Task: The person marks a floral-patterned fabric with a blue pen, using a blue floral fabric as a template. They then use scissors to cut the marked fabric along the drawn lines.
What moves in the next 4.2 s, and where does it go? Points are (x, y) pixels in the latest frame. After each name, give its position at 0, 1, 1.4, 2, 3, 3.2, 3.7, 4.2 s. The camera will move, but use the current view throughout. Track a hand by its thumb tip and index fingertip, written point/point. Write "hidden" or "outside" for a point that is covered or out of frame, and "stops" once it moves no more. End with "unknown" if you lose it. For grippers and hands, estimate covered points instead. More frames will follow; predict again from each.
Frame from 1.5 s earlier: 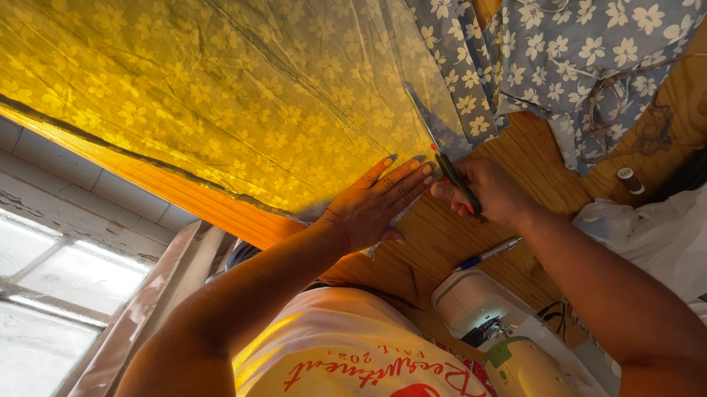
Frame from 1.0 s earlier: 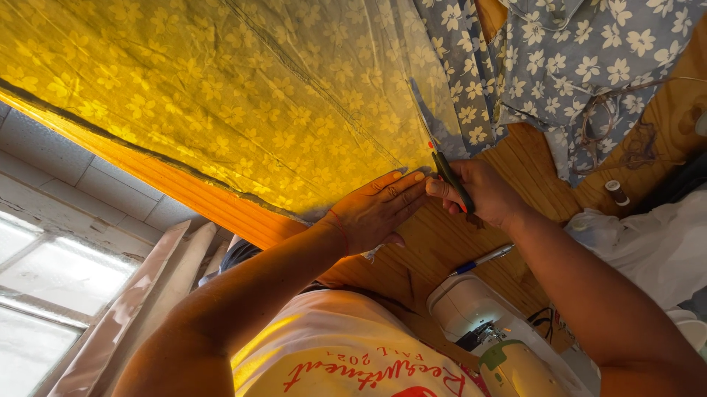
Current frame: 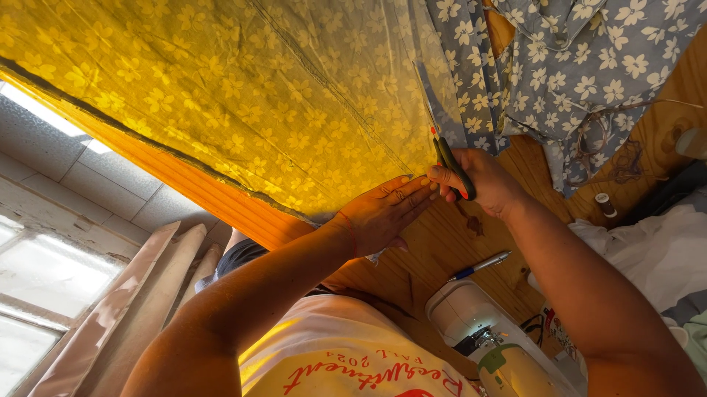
black-handled scissors: (439, 138) (432, 120) (428, 114) (425, 96) (418, 76) (415, 70) (405, 72) (404, 69)
left hand: (410, 252)/(437, 197) (407, 251)/(437, 198) (410, 251)/(438, 194) (408, 252)/(437, 196) (411, 250)/(439, 195) (410, 251)/(438, 196) (316, 194)/(372, 137) (297, 156)/(362, 90)
right hand: (423, 168)/(438, 183) (416, 154)/(432, 167) (414, 147)/(430, 164) (407, 129)/(426, 154) (399, 108)/(414, 135) (399, 101)/(414, 130) (385, 101)/(393, 134) (379, 102)/(395, 121)

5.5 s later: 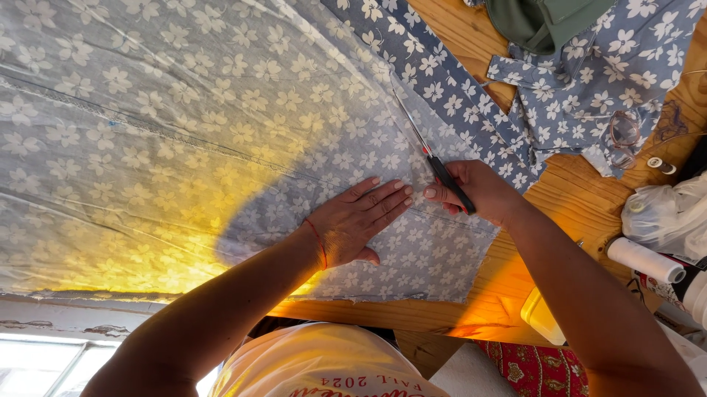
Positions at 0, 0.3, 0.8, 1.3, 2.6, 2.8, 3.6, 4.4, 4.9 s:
black-handled scissors: (430, 156) (430, 153) (425, 150) (425, 149) (412, 138) (411, 135) (406, 127) (437, 116) (443, 77)
left hand: (378, 267)/(408, 204) (376, 266)/(408, 203) (375, 267)/(408, 202) (376, 268)/(407, 202) (378, 269)/(408, 202) (379, 269)/(408, 201) (376, 267)/(406, 201) (413, 238)/(427, 150) (428, 189)/(431, 108)
right hand: (424, 193)/(437, 195) (424, 189)/(438, 194) (419, 185)/(432, 190) (417, 183)/(431, 189) (400, 171)/(407, 185) (398, 166)/(405, 182) (393, 156)/(402, 177) (440, 158)/(451, 154) (469, 119)/(484, 89)

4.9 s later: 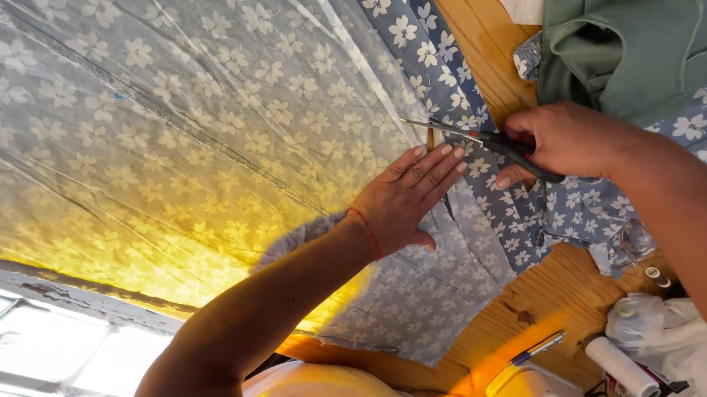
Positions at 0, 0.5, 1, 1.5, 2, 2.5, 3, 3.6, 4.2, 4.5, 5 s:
black-handled scissors: (481, 137) (486, 138) (494, 144) (488, 136) (491, 134) (488, 129) (487, 127) (476, 123) (465, 125) (457, 126) (453, 127)
left hand: (436, 245)/(463, 166) (437, 244)/(463, 158) (421, 239)/(429, 150) stops
right hand: (497, 187)/(519, 160) (510, 183)/(518, 168) (512, 189)/(526, 172) (509, 184)/(529, 161) (511, 179)/(542, 153) (510, 173)/(533, 143) (510, 169)/(535, 143) (498, 166)/(517, 144) (490, 167)/(509, 144) (481, 173)/(495, 146) (478, 174)/(487, 146)

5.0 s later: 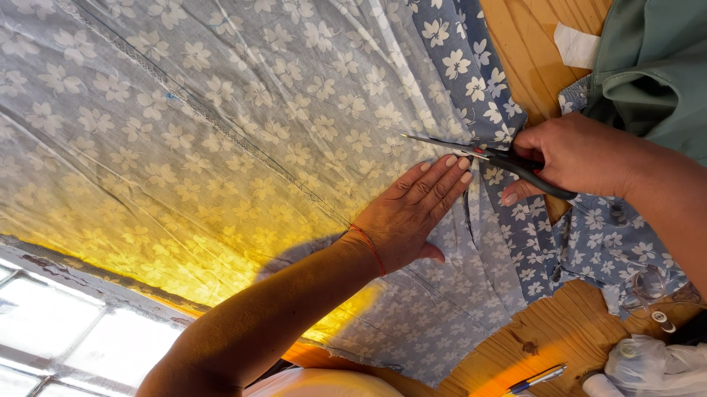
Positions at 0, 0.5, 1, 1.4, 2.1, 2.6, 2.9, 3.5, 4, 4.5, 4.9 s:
black-handled scissors: (486, 156) (479, 155) (469, 151) (463, 150) (451, 146) (440, 145) (436, 144) (421, 140) (413, 136) (405, 130) (396, 126)
left hand: (445, 259)/(468, 176) (444, 260)/(468, 176) (446, 260)/(469, 176) (446, 258)/(468, 176) (445, 259)/(466, 176) (447, 258)/(464, 180) (446, 271)/(475, 206) (424, 283)/(463, 211) stops
right hand: (507, 205)/(518, 178) (500, 199)/(514, 178) (488, 200)/(504, 179) (476, 201)/(490, 175) (469, 193)/(496, 174) (452, 196)/(473, 181) (447, 194)/(472, 181) (432, 192)/(459, 177) (423, 187)/(452, 176) (419, 181)/(451, 166) (409, 177)/(444, 163)

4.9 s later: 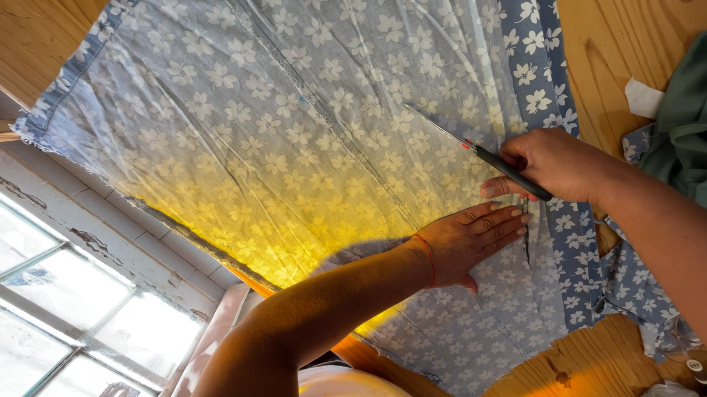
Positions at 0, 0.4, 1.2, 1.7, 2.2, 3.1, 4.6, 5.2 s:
black-handled scissors: (475, 149) (469, 143) (452, 131) (443, 123) (433, 116) (415, 102) (375, 71) (353, 55)
right hand: (483, 194)/(516, 185) (475, 190)/(508, 184) (473, 178)/(492, 173) (462, 171)/(482, 167) (449, 167)/(472, 161) (425, 151)/(446, 148) (388, 121)/(407, 119) (362, 104)/(388, 107)

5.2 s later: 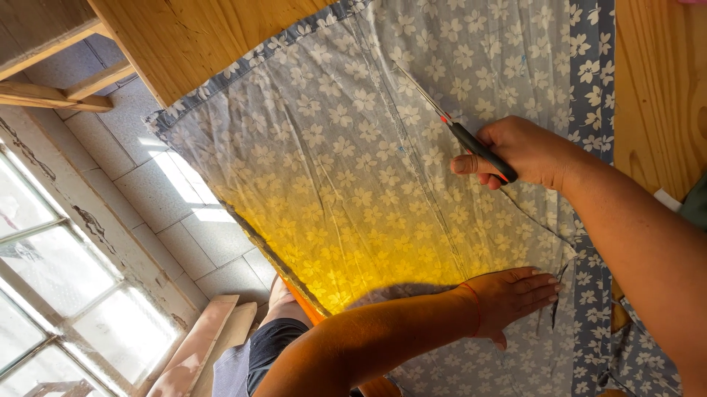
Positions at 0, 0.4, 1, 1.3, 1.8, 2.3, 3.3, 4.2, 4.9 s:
black-handled scissors: (452, 125) (448, 120) (436, 109) (433, 103) (425, 95) (418, 85) (404, 69) (394, 49) (401, 17)
right hand: (452, 166)/(469, 172) (449, 164)/(466, 170) (434, 153)/(450, 162) (430, 146)/(449, 158) (423, 138)/(438, 151) (412, 128)/(434, 146) (397, 111)/(422, 131) (384, 90)/(407, 116) (390, 71)/(406, 96)

